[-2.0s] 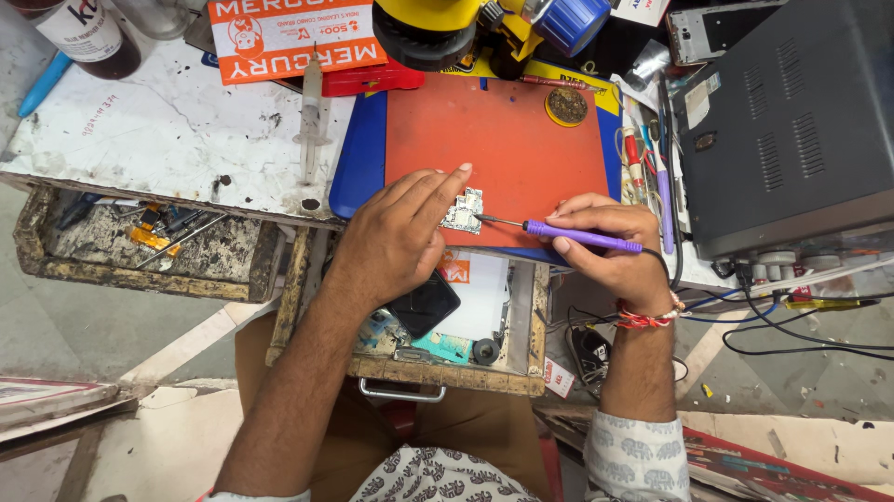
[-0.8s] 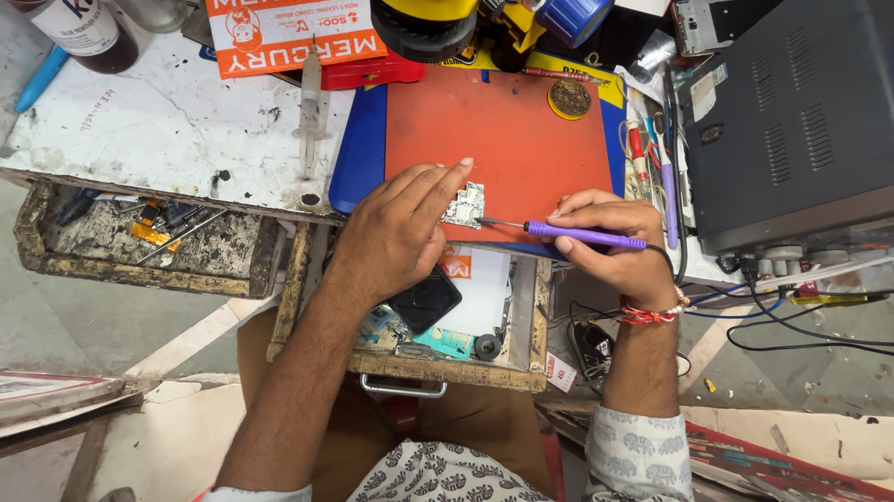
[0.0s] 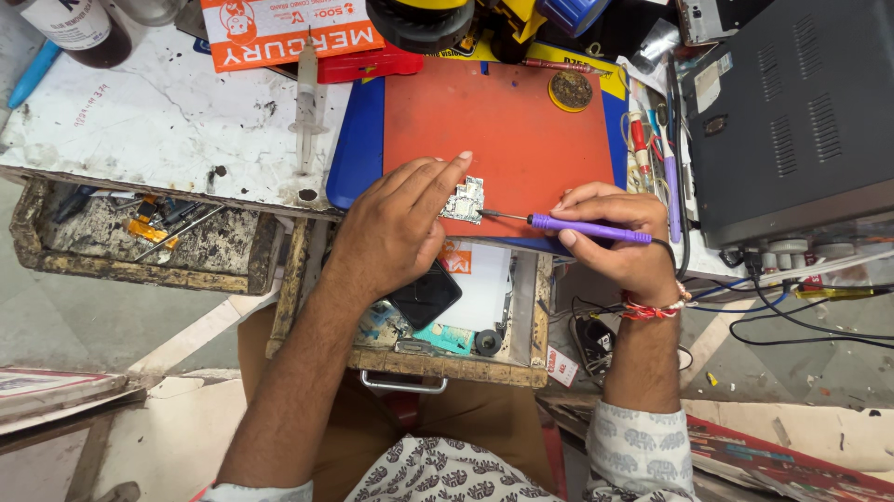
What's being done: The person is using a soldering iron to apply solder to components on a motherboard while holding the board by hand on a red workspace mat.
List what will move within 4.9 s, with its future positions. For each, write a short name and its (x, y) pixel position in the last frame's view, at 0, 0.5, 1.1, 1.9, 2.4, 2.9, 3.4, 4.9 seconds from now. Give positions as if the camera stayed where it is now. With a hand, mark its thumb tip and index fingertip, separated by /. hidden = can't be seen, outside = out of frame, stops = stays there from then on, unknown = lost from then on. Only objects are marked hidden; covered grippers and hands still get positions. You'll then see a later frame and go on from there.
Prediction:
purple soldering iron: (570, 227) (570, 227) (578, 223) (579, 221) (577, 223) (585, 214) (591, 208) (577, 228)
right hand: (564, 236)/(557, 217) (564, 234)/(560, 218) (569, 230)/(566, 214) (569, 226)/(564, 214) (569, 220)/(565, 220) (581, 215)/(575, 202) (586, 205)/(579, 194) (565, 232)/(564, 223)

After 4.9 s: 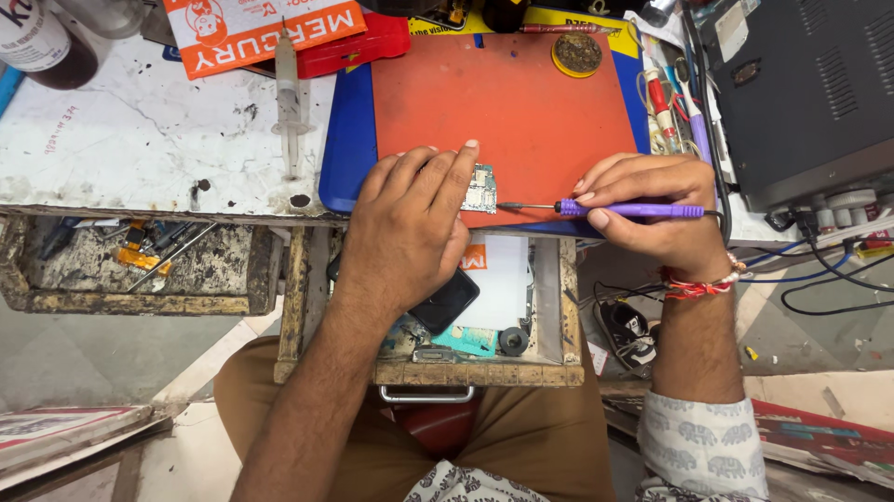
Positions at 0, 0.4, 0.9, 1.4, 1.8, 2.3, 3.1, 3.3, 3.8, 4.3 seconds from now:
purple soldering iron: (603, 209) (603, 211) (602, 210) (603, 209) (605, 209) (610, 208) (620, 210) (615, 209) (593, 216) (583, 216)
left hand: (448, 220)/(468, 144) (451, 222)/(468, 145) (452, 220)/(469, 146) (445, 212)/(454, 129) (424, 220)/(434, 123) (432, 217)/(442, 129) (447, 220)/(448, 136) (449, 221)/(453, 138) (449, 222)/(455, 147) (448, 218)/(460, 150)
right hand: (590, 215)/(589, 204) (589, 214)/(588, 204) (591, 213)/(590, 203) (592, 211)/(591, 204) (596, 208)/(594, 201) (602, 204)/(599, 193) (610, 206)/(610, 203) (614, 204)/(604, 197) (583, 218)/(582, 200) (574, 218)/(570, 199)

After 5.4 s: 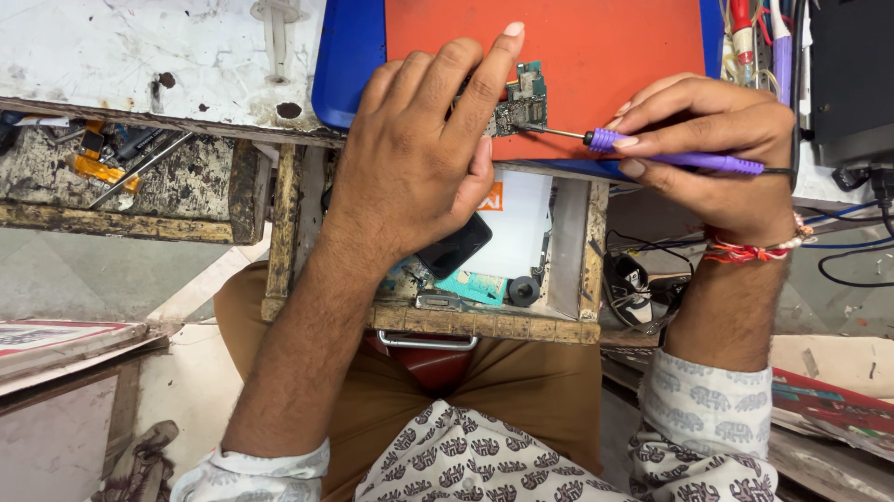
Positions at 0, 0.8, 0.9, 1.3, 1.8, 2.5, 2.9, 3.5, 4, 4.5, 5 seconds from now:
purple soldering iron: (641, 149) (645, 149) (675, 134) (652, 188) (646, 192) (659, 207) (651, 211) (638, 209) (632, 207) (637, 206) (640, 209)
small phone motherboard: (515, 102) (516, 100) (516, 100) (509, 116) (513, 122) (538, 98) (532, 94) (531, 98) (523, 102) (525, 99) (535, 96)
left hand: (476, 136)/(501, 41) (468, 136)/(499, 39) (469, 138)/(496, 40) (520, 171)/(502, 44) (496, 181)/(518, 70) (508, 170)/(573, 45) (497, 157)/(572, 41) (495, 171)/(569, 47) (487, 167)/(557, 50) (496, 166)/(555, 45) (517, 170)/(560, 40)
right hand: (623, 168)/(627, 142) (626, 157)/(632, 133) (656, 143)/(657, 112) (642, 176)/(662, 155) (623, 182)/(652, 158) (633, 193)/(654, 171) (625, 194)/(648, 172) (613, 193)/(631, 168) (606, 187)/(624, 168) (609, 186)/(630, 166) (613, 185)/(629, 166)

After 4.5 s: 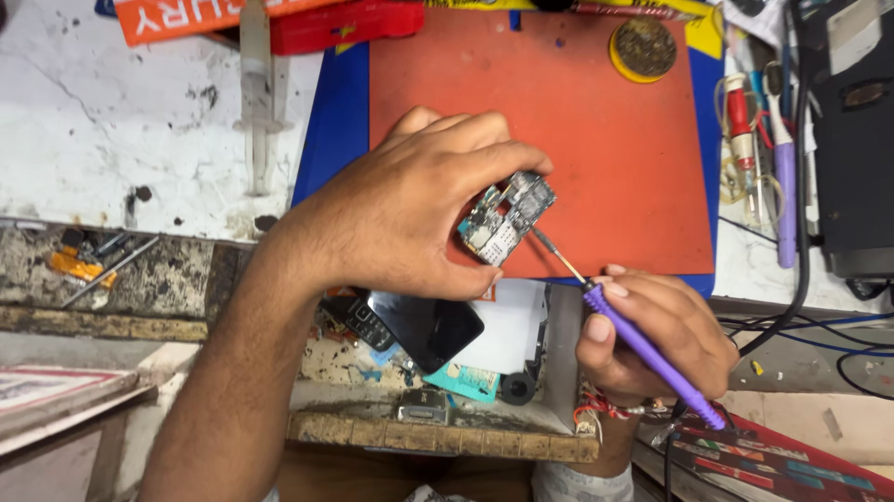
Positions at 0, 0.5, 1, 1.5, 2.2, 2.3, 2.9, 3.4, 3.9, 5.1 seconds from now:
purple soldering iron: (626, 328) (629, 331) (646, 328) (654, 322) (643, 324) (644, 324) (630, 285) (633, 252) (631, 318) (648, 323)
small phone motherboard: (506, 218) (517, 215) (525, 211) (534, 216) (532, 219) (534, 218) (530, 239) (520, 213) (526, 209) (531, 214)
left hand: (477, 283)/(536, 167) (499, 287)/(541, 161) (510, 281)/(551, 164) (530, 287)/(549, 167) (532, 282)/(548, 174) (534, 283)/(550, 175) (545, 299)/(546, 176) (533, 280)/(542, 160) (516, 279)/(561, 154) (528, 274)/(553, 163)
right hand: (596, 304)/(618, 283) (600, 303)/(617, 282) (618, 295)/(634, 279) (623, 292)/(644, 274) (609, 290)/(630, 275) (612, 292)/(633, 276) (591, 254)/(605, 232) (600, 241)/(611, 210) (606, 294)/(629, 273) (622, 293)/(647, 274)

